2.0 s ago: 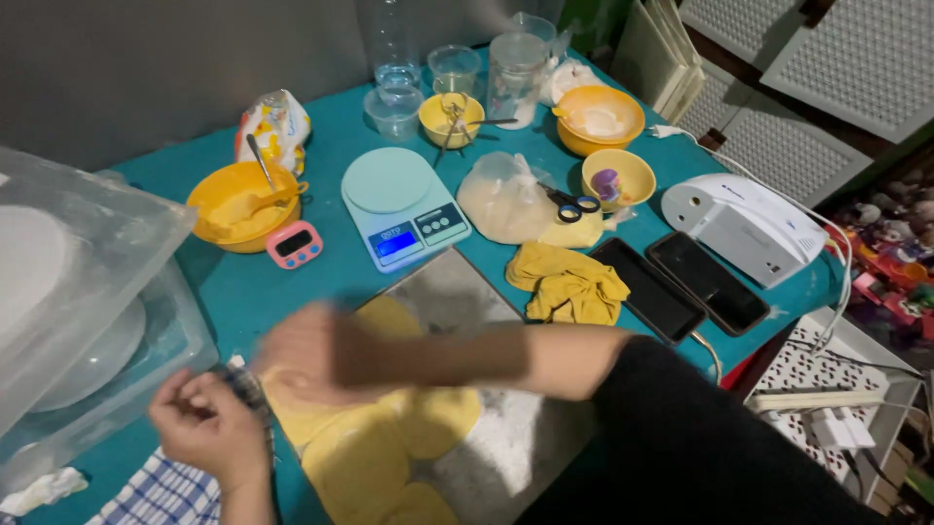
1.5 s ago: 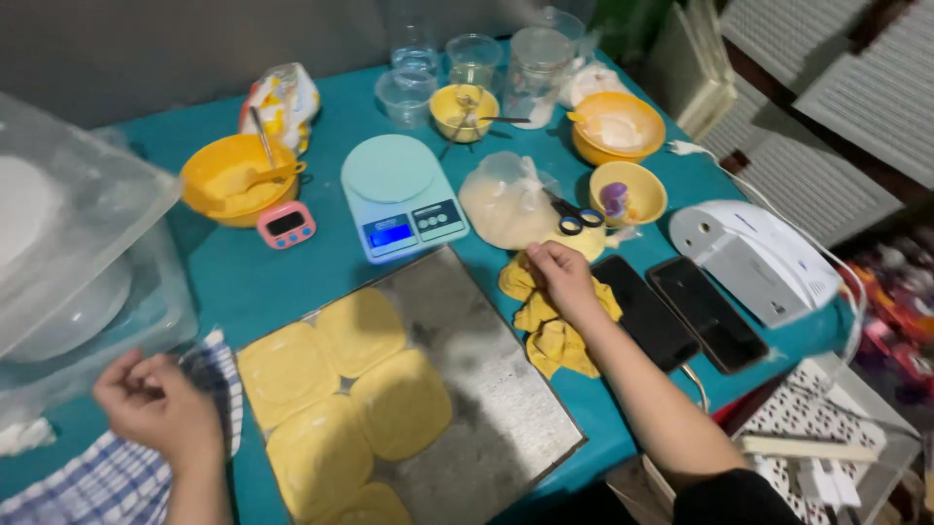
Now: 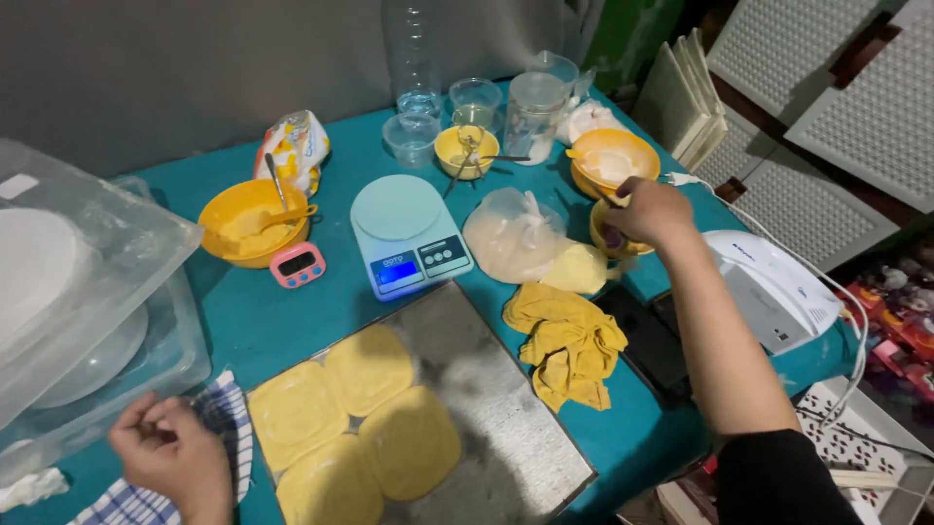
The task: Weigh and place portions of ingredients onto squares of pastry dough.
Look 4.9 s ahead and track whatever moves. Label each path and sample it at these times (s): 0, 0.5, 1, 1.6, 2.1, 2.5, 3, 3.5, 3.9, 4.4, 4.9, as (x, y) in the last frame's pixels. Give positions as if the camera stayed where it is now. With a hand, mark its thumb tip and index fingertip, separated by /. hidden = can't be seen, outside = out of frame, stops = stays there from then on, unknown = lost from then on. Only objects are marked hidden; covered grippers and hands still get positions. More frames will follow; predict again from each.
black-handled scissors: (613, 200) (623, 211) (647, 242) stops
clear plastic bag of beige powder: (512, 236) (512, 236) (507, 238) (533, 197) stops
small bag of pale yellow powder: (578, 268) (578, 268) (578, 268) (578, 268) (578, 268) (578, 270) (529, 262) (513, 241) (516, 227) stops
right hand: (607, 222)/(622, 200) (634, 232)/(639, 206) (534, 262)/(519, 193) (550, 172)/(547, 156) (617, 285)/(612, 261) (610, 285)/(617, 279) (553, 249)/(561, 242) (539, 229)/(522, 217) (543, 265)/(519, 229) (537, 270)/(515, 235) (536, 274)/(518, 235)

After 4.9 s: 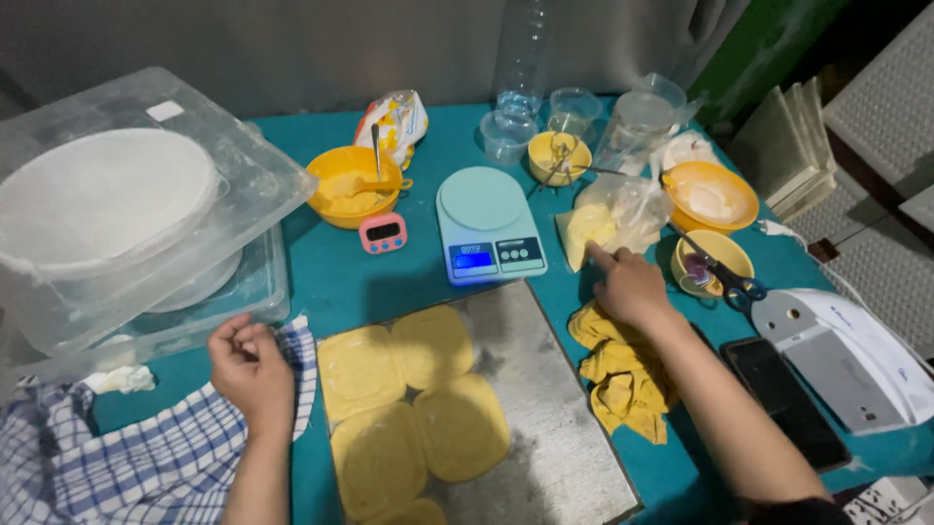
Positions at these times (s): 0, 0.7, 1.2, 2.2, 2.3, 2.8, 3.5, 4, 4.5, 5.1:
small bag of pale yellow powder: (588, 229) (581, 234) (565, 228) (580, 233) stops
right hand: (600, 285)/(590, 244) (595, 259)/(571, 231) (582, 238)/(572, 226) (628, 276)/(625, 256) (631, 276)/(635, 250) (626, 272)/(618, 247) (609, 339)/(602, 304) (615, 275)/(613, 244) (633, 244)/(625, 227) (626, 235)/(620, 198)

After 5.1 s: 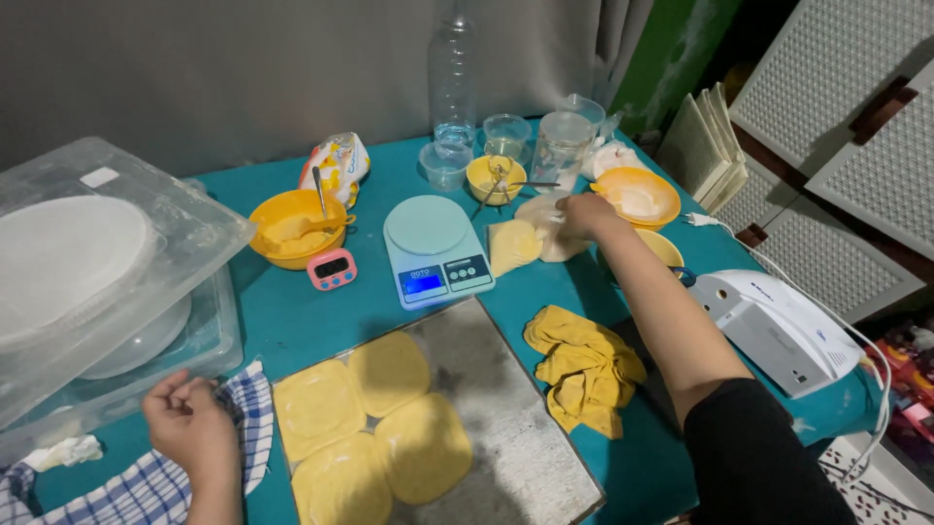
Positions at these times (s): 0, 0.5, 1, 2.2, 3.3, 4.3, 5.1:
right hand: (565, 241)/(556, 207) (562, 238)/(556, 227) (561, 243)/(562, 231) (541, 218)/(547, 205) (539, 217)/(585, 203) (537, 205)/(553, 195) (544, 212)/(562, 190)

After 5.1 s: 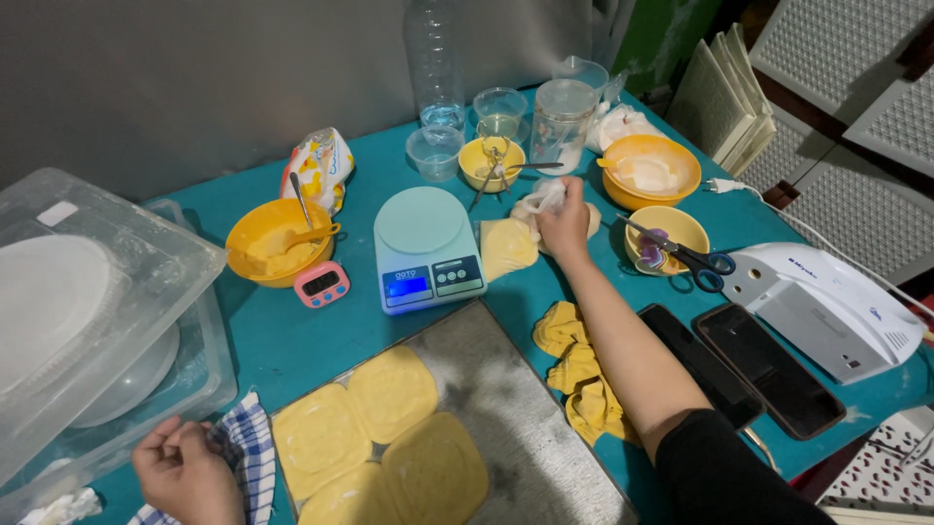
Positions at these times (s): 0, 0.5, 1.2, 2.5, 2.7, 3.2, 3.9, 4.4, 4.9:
clear plastic bag of beige powder: (547, 209) (549, 215) (548, 220) (563, 221) stops
left hand: (192, 426)/(179, 425) (189, 428)/(174, 427) (188, 430)/(174, 426) (193, 414)/(180, 409) (193, 413)/(180, 408) (198, 409)/(186, 405) (186, 414)/(178, 411) stops
right hand: (541, 208)/(558, 183) (548, 200)/(550, 188) (546, 204)/(555, 188) (506, 256)/(498, 237) (514, 248)/(504, 236) (498, 264)/(493, 235) (493, 290)/(455, 279) (468, 290)/(439, 271) (458, 297)/(441, 276)

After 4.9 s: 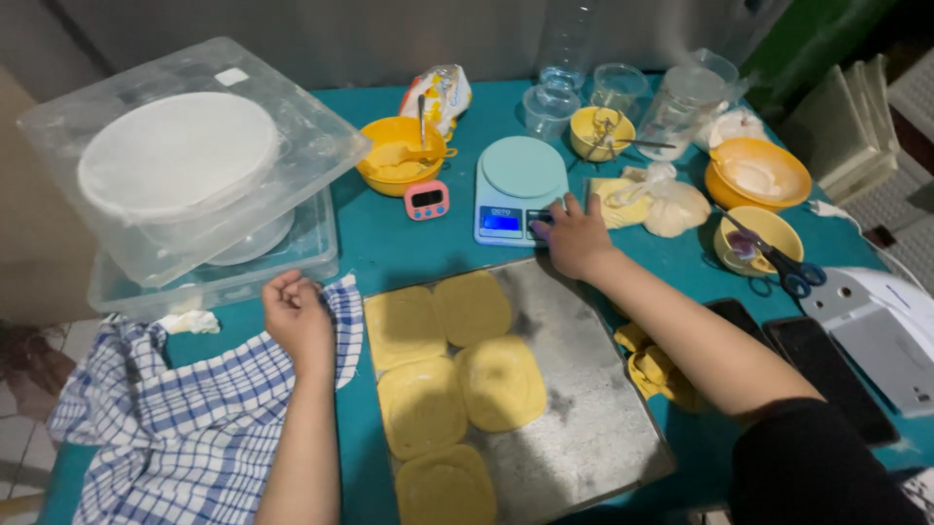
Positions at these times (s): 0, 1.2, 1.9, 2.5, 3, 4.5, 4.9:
black-handled scissors: (779, 262) (779, 262) (779, 262) (763, 222) (681, 233) (683, 213) (683, 213)
set of colorful measuring spoons: (743, 246) (743, 246) (743, 246) (743, 246) hidden (745, 236) (812, 208)
light blue digital kitchen scale: (521, 191) (530, 172) (529, 184) stops
right hand: (551, 247)/(537, 226) (523, 223)/(496, 204) (762, 217)/(765, 201) (744, 238)/(761, 233) (675, 212)/(691, 200) (755, 253)/(752, 233) (806, 217)/(787, 204)

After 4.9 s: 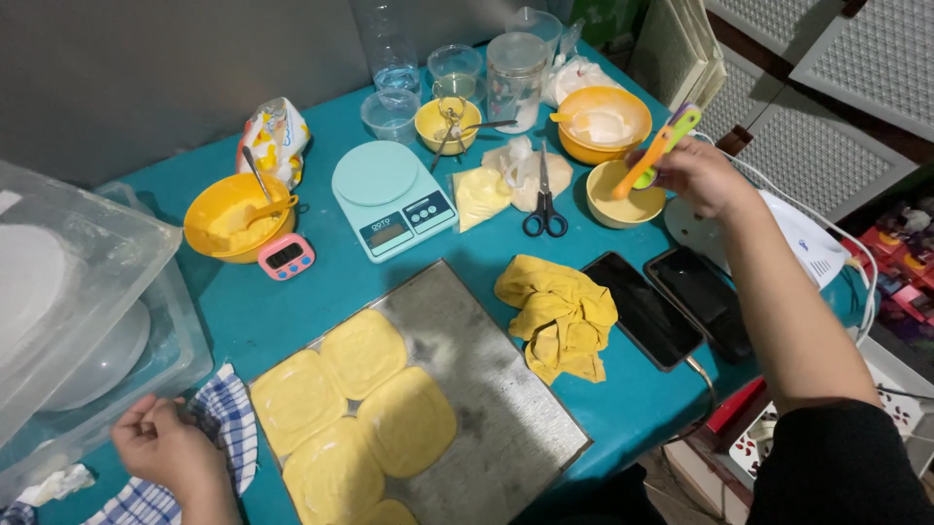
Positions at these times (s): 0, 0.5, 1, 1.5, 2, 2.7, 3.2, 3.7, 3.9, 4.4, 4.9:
small pale yellow bowl: (625, 194) (625, 194) (624, 185) (452, 201) (348, 163) (368, 164) (368, 164) (377, 156) (386, 155) (592, 214) (617, 230)
set of colorful measuring spoons: (660, 150) (669, 151) (585, 201) (468, 186) (352, 198) (351, 116) (355, 146) (366, 153) stops
right hand: (657, 162)/(638, 152) (658, 146)/(652, 141) (605, 215)/(609, 202) (490, 202)/(483, 184) (371, 188)/(361, 182) (342, 144)/(349, 133) (349, 159)/(355, 141) (413, 150)/(424, 145) (423, 154)/(430, 161) (608, 190)/(607, 190) (650, 217)/(645, 201)

